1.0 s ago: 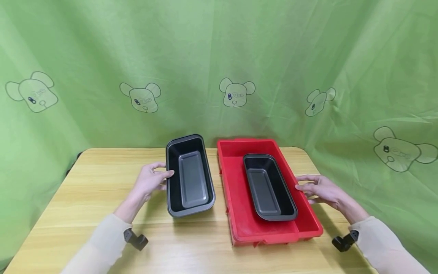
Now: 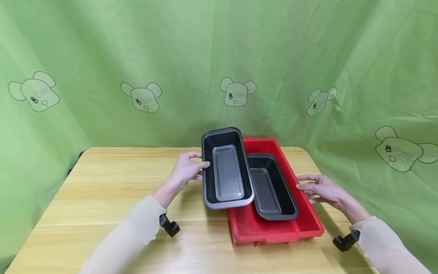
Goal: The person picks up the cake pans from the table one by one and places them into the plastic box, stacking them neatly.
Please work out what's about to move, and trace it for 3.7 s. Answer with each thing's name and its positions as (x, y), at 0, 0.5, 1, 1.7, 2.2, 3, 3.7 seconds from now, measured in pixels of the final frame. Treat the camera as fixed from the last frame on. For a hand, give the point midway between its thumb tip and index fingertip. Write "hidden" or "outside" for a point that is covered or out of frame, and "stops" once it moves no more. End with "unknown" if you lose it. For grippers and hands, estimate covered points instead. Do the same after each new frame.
dark gray rectangular cake pan: (227, 168) (244, 169) (258, 175) (267, 178) (271, 181) (272, 184) (272, 185)
left hand: (219, 160) (235, 161) (248, 165) (256, 168) (260, 169) (263, 172) (263, 172)

